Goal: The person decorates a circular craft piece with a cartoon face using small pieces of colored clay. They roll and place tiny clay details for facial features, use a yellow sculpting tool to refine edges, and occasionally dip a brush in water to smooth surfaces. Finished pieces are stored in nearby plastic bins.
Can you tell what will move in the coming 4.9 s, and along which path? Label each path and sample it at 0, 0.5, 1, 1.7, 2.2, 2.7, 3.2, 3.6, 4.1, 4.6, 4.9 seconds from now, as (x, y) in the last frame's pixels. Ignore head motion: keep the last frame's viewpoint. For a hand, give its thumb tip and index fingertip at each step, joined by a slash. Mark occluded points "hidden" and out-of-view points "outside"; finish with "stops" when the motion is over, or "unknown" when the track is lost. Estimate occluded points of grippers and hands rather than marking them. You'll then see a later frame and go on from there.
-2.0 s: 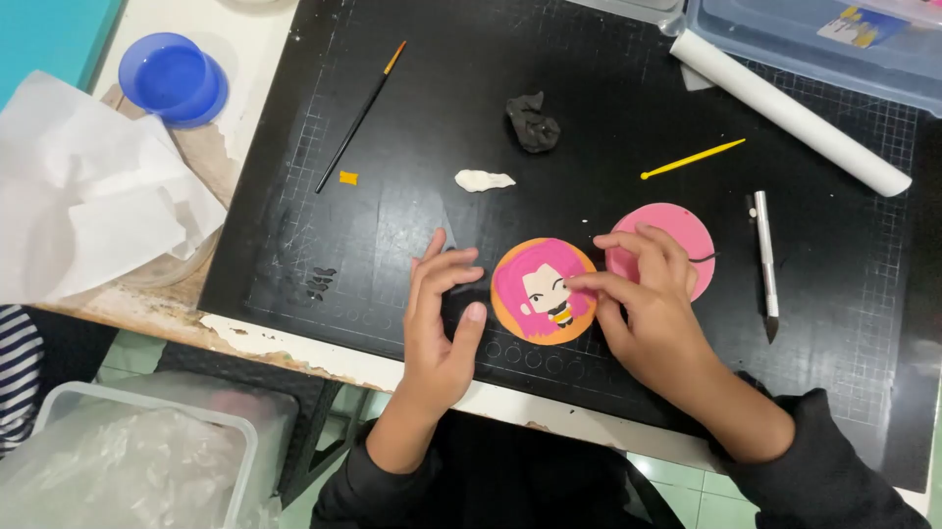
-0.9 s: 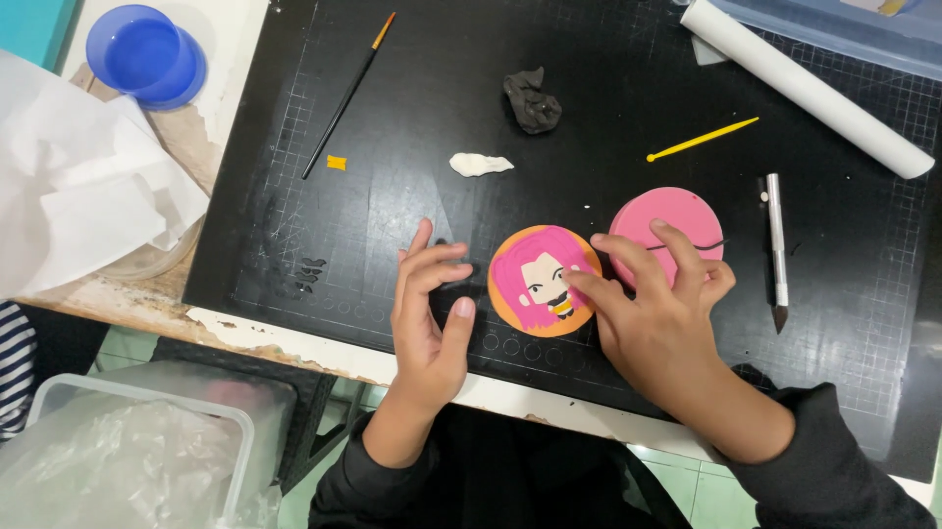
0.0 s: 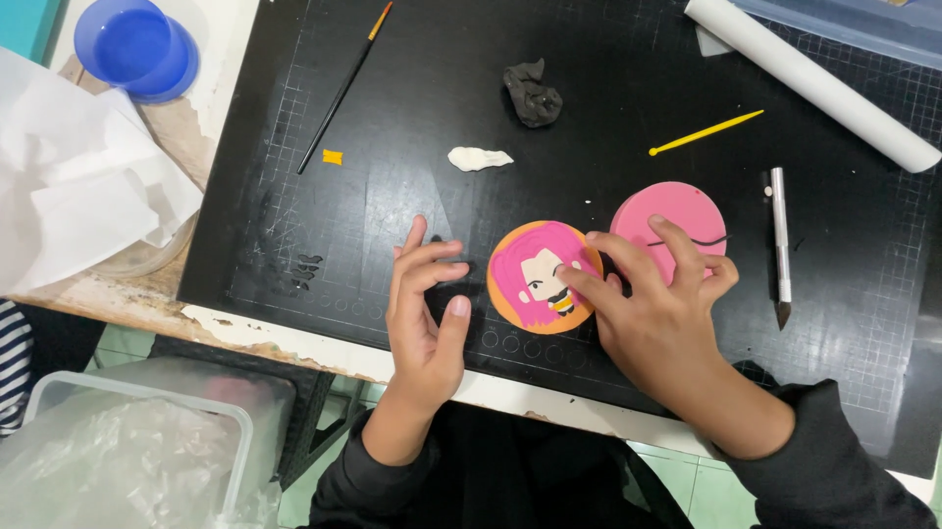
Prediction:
left hand: (460, 296)/(465, 275) (458, 294)/(465, 277) (458, 294)/(465, 277) (459, 293)/(466, 276) (457, 295)/(465, 275) (573, 362)/(532, 257) (549, 334)/(550, 257) (557, 343)/(536, 256) (555, 328)/(543, 247) stops
right hand: (600, 268)/(568, 276) (600, 272)/(571, 276) (607, 267)/(571, 271) (620, 267)/(572, 271) (631, 262)/(575, 271) (603, 297)/(592, 255) (604, 302)/(581, 260) (625, 299)/(596, 265) (607, 297)/(573, 263) (612, 293)/(584, 257) (608, 292)/(584, 254)

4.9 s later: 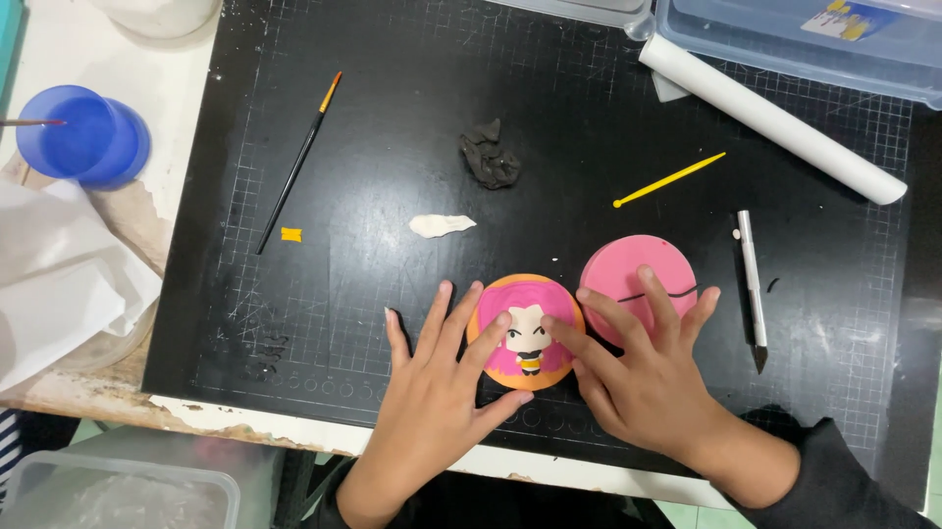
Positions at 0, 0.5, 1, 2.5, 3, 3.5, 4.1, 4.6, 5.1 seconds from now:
left hand: (529, 397)/(512, 317) (530, 397)/(509, 317) (530, 397)/(509, 320) (529, 395)/(507, 315) (532, 397)/(507, 314) (542, 394)/(514, 311) (543, 402)/(487, 297) (558, 389)/(469, 272) (551, 403)/(476, 281)
right hand: (580, 358)/(552, 322) (581, 362)/(543, 333) (583, 361)/(543, 333) (588, 354)/(547, 335) (590, 358)/(553, 337) (588, 348)/(572, 306) (567, 361)/(554, 304) (601, 317)/(564, 276) (596, 319)/(556, 300)

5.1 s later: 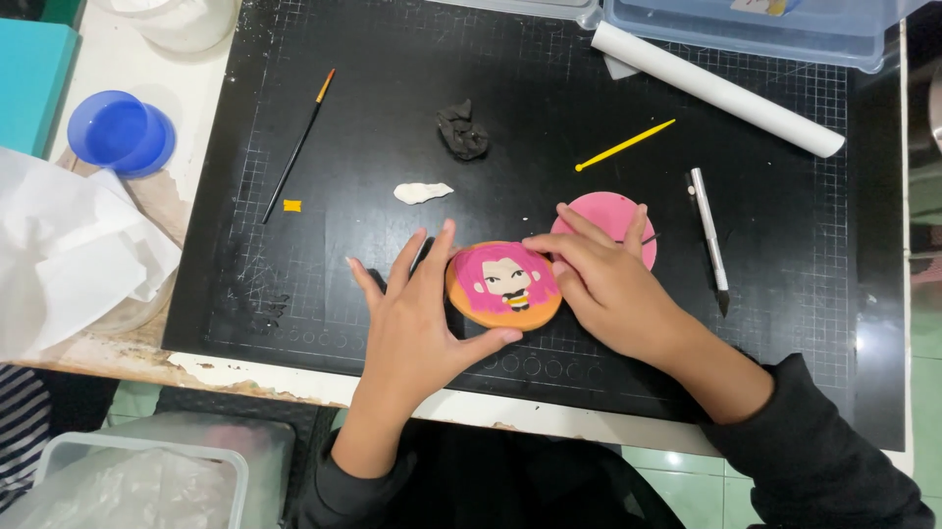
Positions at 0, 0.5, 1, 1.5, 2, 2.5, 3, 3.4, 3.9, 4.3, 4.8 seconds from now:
left hand: (521, 337)/(450, 229) (512, 347)/(473, 254) (513, 348)/(478, 259) (514, 348)/(479, 261) (514, 312)/(504, 311) (505, 312)/(507, 324) (492, 332)/(481, 329) (435, 314)/(440, 323) (396, 299)/(414, 292) (450, 302)/(463, 306) (469, 289)/(541, 257)
right hand: (559, 261)/(525, 250) (533, 292)/(532, 284) (518, 283)/(532, 281) (520, 280)/(531, 276) (538, 306)/(530, 303) (527, 315)/(521, 319) (538, 306)/(519, 320) (482, 170)/(471, 155) (487, 142)/(477, 162) (477, 230)/(460, 220) (519, 353)/(522, 351)

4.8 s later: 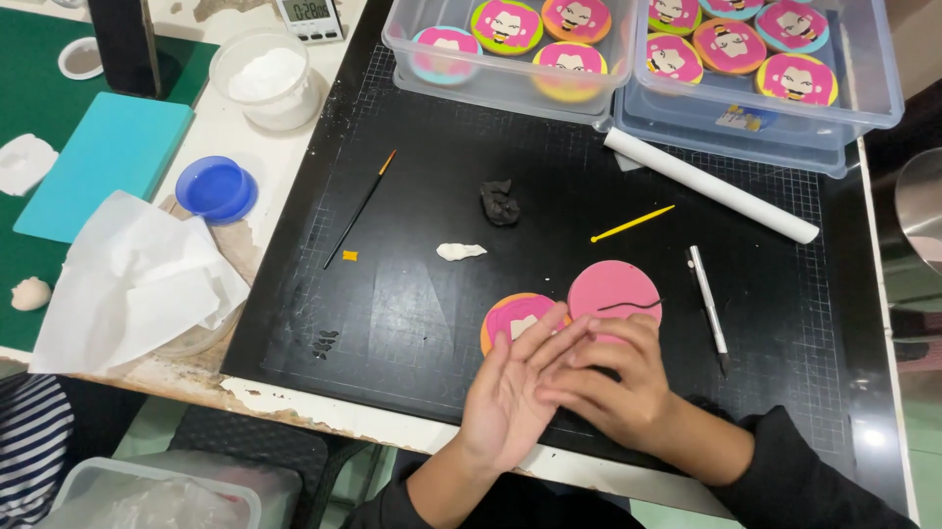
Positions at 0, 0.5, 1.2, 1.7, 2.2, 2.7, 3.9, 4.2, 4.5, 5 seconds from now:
tiny black clay piece: hidden hidden (527, 398) (527, 405) hidden hidden (517, 387) (518, 389) (515, 390) (548, 335)
left hand: (504, 330)/(565, 308) (459, 322)/(508, 282) (458, 320)/(505, 281) (462, 321)/(509, 282) (454, 322)/(499, 283) (451, 325)/(497, 284) (448, 343)/(479, 300) (452, 346)/(484, 303) (448, 348)/(480, 304) (541, 399)/(520, 310)
right hand: (545, 388)/(548, 386) (568, 473)/(531, 413) (569, 463)/(534, 398) (566, 476)/(530, 404) (569, 463)/(528, 396) (558, 470)/(525, 391) (534, 391)/(523, 385) (527, 391)/(528, 389) (524, 388)/(528, 389) (563, 340)/(551, 339)

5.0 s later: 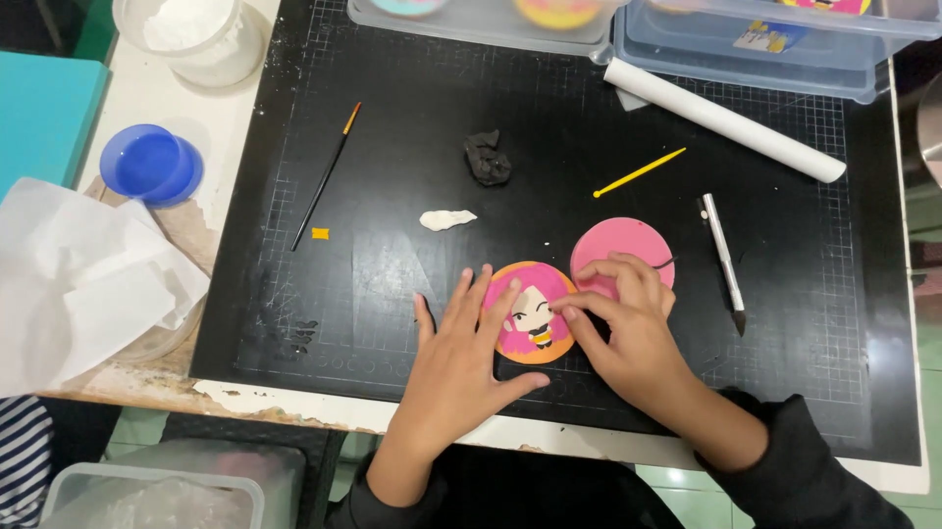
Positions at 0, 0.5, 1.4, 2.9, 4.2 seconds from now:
right hand: (567, 313)/(553, 312) (589, 318)/(551, 309) (574, 312)/(554, 307) (583, 307)/(556, 309) (598, 299)/(554, 303)

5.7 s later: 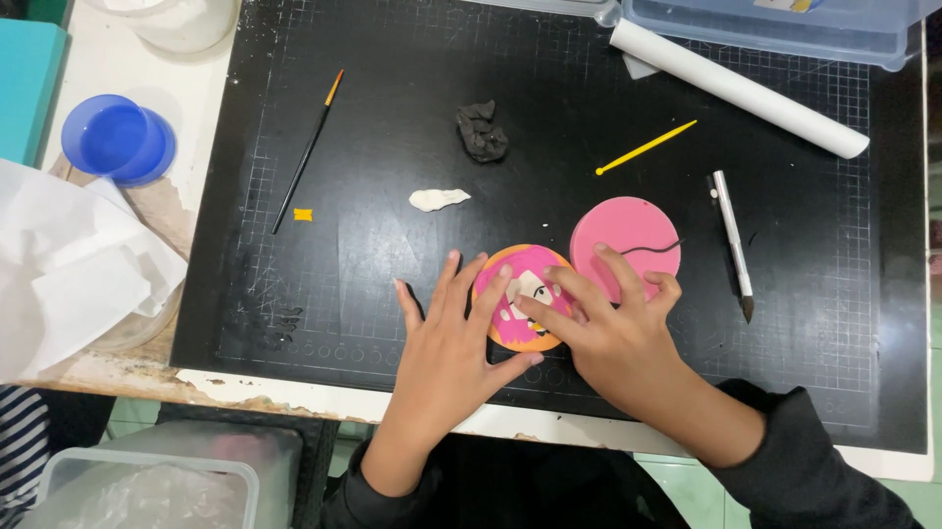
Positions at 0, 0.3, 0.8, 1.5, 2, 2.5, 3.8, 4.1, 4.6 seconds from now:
yellow sculpting tool: (646, 147) (646, 147) (646, 147) (646, 147) (646, 147) (633, 150) (580, 279) (571, 285) (569, 287)
left hand: (539, 356)/(509, 269) (539, 357)/(509, 270) (538, 356)/(508, 269) (538, 358)/(506, 269) (538, 357)/(505, 268) (540, 360)/(501, 266) (526, 350)/(489, 264) stops
right hand: (582, 290)/(521, 298) (587, 288)/(522, 296) (598, 286)/(559, 294) (597, 291)/(547, 290) (598, 287)/(560, 277) (657, 145)/(660, 147) (537, 305)/(547, 275) (531, 302)/(542, 285) (532, 302)/(542, 285)

